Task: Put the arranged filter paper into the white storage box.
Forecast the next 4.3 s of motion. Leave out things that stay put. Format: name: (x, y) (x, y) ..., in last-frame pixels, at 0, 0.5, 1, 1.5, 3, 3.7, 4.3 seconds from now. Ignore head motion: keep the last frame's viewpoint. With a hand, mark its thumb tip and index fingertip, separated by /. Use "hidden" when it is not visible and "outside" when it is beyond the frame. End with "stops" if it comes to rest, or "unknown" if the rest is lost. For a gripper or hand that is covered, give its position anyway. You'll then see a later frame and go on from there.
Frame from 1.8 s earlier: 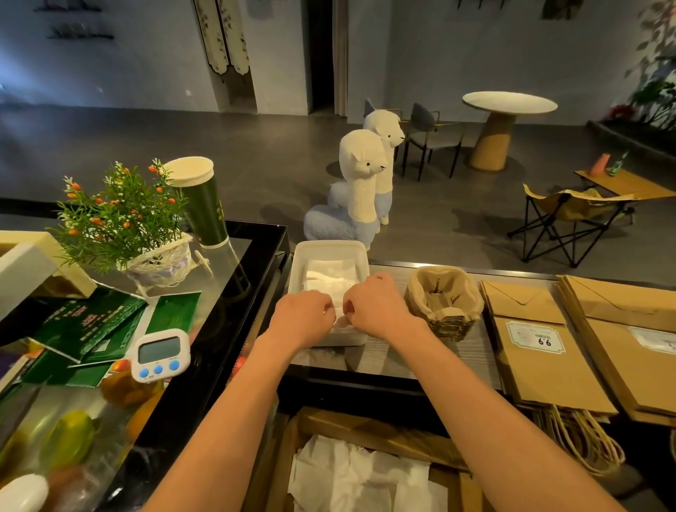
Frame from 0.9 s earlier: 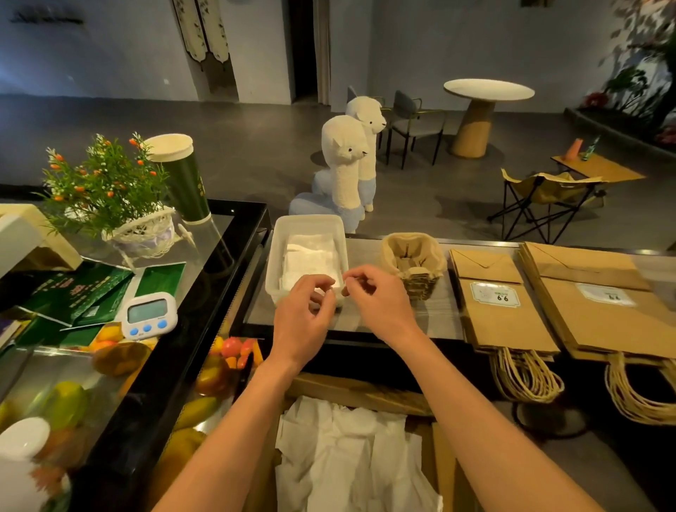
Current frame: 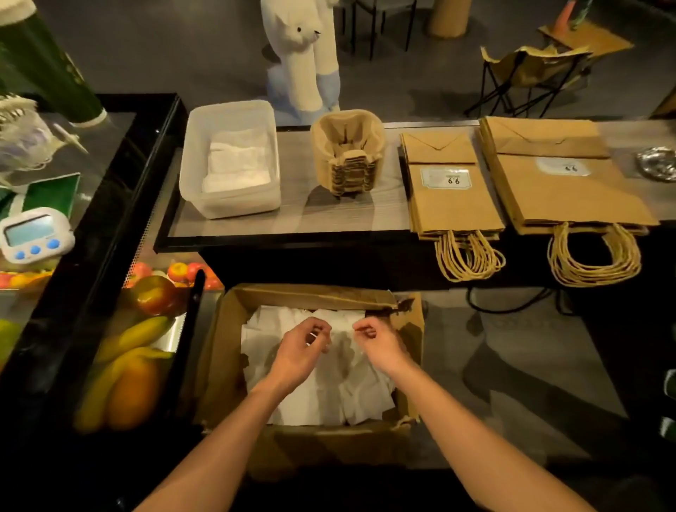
stack of white filter papers: hidden hidden hidden (349, 337) (339, 320) (336, 327) (334, 323)
left hand: (326, 330)/(330, 331) (327, 350)/(324, 334) (317, 351)/(317, 337) (314, 331)/(308, 322) (333, 333)/(331, 324) (333, 343)/(332, 331) (330, 347)/(325, 324)
right hand: (354, 333)/(350, 326) (354, 354)/(379, 326) (348, 370)/(353, 353) (349, 346)/(354, 320) (364, 317)/(357, 301) (350, 319)/(348, 319) (345, 311)/(347, 286)

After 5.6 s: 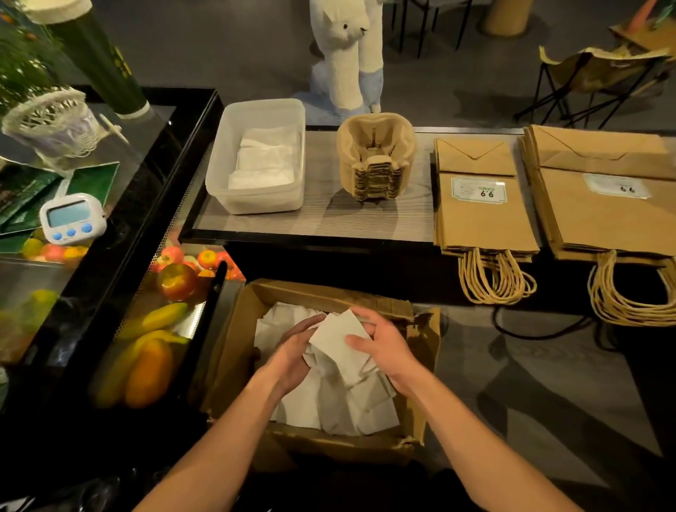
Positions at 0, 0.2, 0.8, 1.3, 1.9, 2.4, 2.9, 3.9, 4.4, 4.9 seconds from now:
stack of white filter papers: (339, 343) (341, 341) (354, 335) (347, 341) (344, 333) (339, 345) (330, 366) (320, 373) (334, 375) (328, 374)
left hand: (325, 331)/(329, 321) (327, 323)/(334, 316) (337, 355)/(339, 333) (325, 318)/(323, 306) (347, 332)/(338, 311) (329, 316)/(356, 326) (337, 344)/(353, 349) (324, 339)/(339, 347) (341, 338)/(346, 346) (350, 359)/(350, 357)
right hand: (345, 338)/(349, 309) (343, 337)/(352, 317) (363, 327)/(377, 313) (352, 336)/(349, 325) (350, 332)/(364, 316) (340, 333)/(341, 321) (341, 328)/(330, 315) (350, 348)/(352, 353) (353, 349)/(352, 348) (348, 353)/(363, 331)

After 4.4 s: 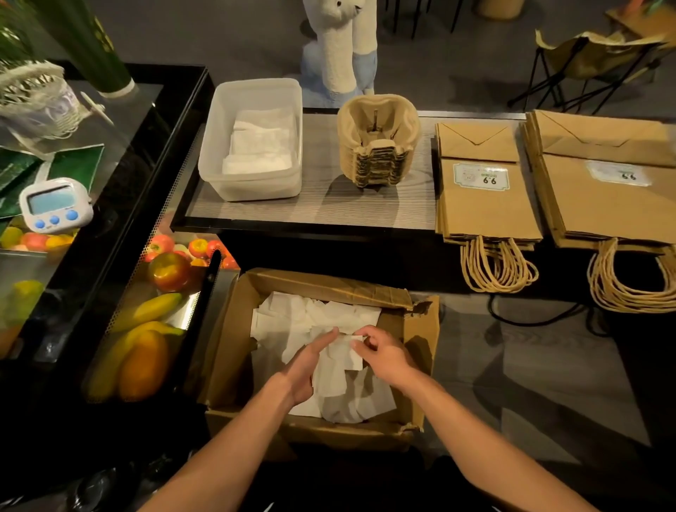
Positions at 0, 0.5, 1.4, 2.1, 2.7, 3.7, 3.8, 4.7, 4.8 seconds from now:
stack of white filter papers: (334, 364) (328, 364) (325, 366) (294, 376) (270, 376) (266, 368) (269, 368) (291, 348) (293, 350)
left hand: (341, 328)/(345, 335) (350, 348)/(349, 347) (340, 356)/(349, 357) (300, 349)/(313, 349) (281, 351)/(285, 351) (282, 342)/(286, 346) (281, 335)/(285, 342) (301, 351)/(304, 337) (301, 349)/(304, 338)
right hand: (352, 339)/(351, 337) (348, 342)/(362, 320) (368, 334)/(369, 320) (327, 337)/(332, 317) (315, 354)/(316, 329) (322, 330)/(325, 314) (324, 321)/(330, 300) (317, 335)/(327, 320) (320, 341)/(330, 325)

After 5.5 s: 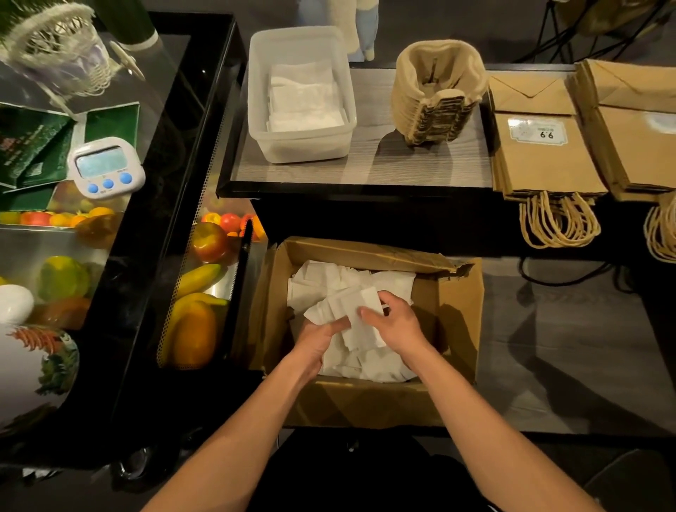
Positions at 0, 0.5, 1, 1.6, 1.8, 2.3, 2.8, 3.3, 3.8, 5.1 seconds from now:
stack of white filter papers: (346, 317) (347, 317) (349, 319) (340, 309) (337, 309) (355, 316) (353, 308) (358, 277) (407, 189) (412, 156)
left hand: (359, 317)/(347, 303) (348, 307)/(345, 301) (356, 311)/(354, 305) (356, 294)/(368, 297) (361, 294)/(369, 299) (367, 303)/(375, 302) (364, 289)/(368, 284) (360, 266)/(365, 256) (402, 204)/(389, 173) (401, 167)/(392, 127)
right hand: (356, 303)/(366, 296) (367, 298)/(391, 287) (367, 296)/(384, 296) (342, 305)/(354, 271) (344, 306)/(354, 272) (364, 298)/(358, 278) (364, 296)/(373, 287) (362, 286)/(372, 260) (420, 206)/(423, 172) (421, 174)/(432, 135)

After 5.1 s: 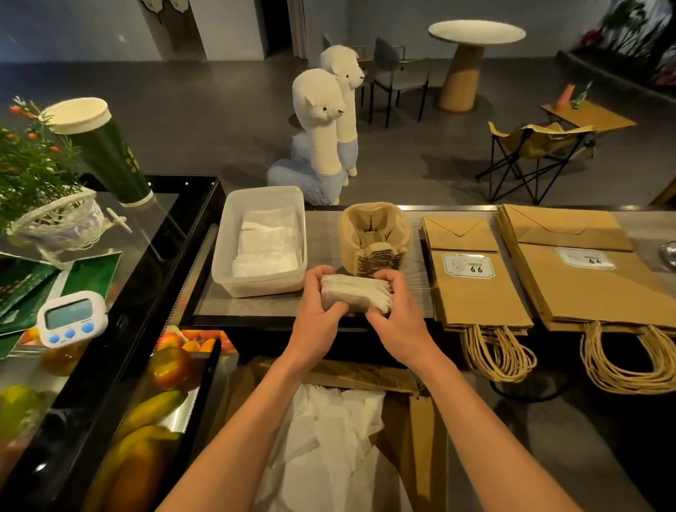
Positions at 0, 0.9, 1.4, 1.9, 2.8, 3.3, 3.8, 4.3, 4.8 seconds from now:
stack of white filter papers: (355, 293) (356, 300) (359, 295) (357, 295) (300, 265) (255, 210) (264, 201) (265, 208) (267, 210)
left hand: (345, 303)/(336, 270) (340, 290)/(334, 272) (353, 306)/(344, 279) (350, 303)/(327, 275) (270, 242)/(270, 241) (242, 209)/(225, 187) (250, 205)/(242, 176) (255, 206)/(256, 194) (258, 213)/(261, 204)
right hand: (365, 309)/(371, 276) (370, 327)/(362, 289) (372, 305)/(375, 273) (375, 303)/(371, 283) (326, 275)/(311, 255) (277, 200)/(282, 185) (277, 199)/(277, 182) (278, 205)/(274, 197) (271, 219)/(271, 217)

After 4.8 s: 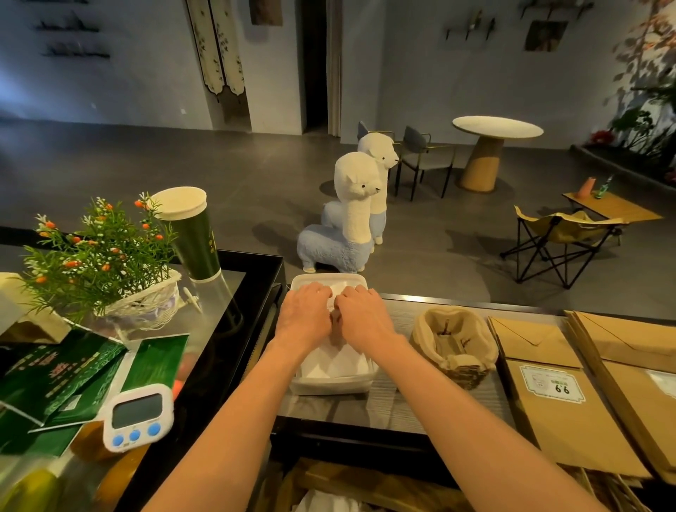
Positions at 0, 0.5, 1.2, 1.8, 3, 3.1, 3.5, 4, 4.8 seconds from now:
left hand: (326, 302)/(328, 292) (332, 299)/(332, 278) (391, 471)/(385, 443) outside outside outside outside outside outside
right hand: (338, 309)/(337, 306) (352, 304)/(341, 294) (419, 468)/(414, 449) outside outside outside outside outside outside

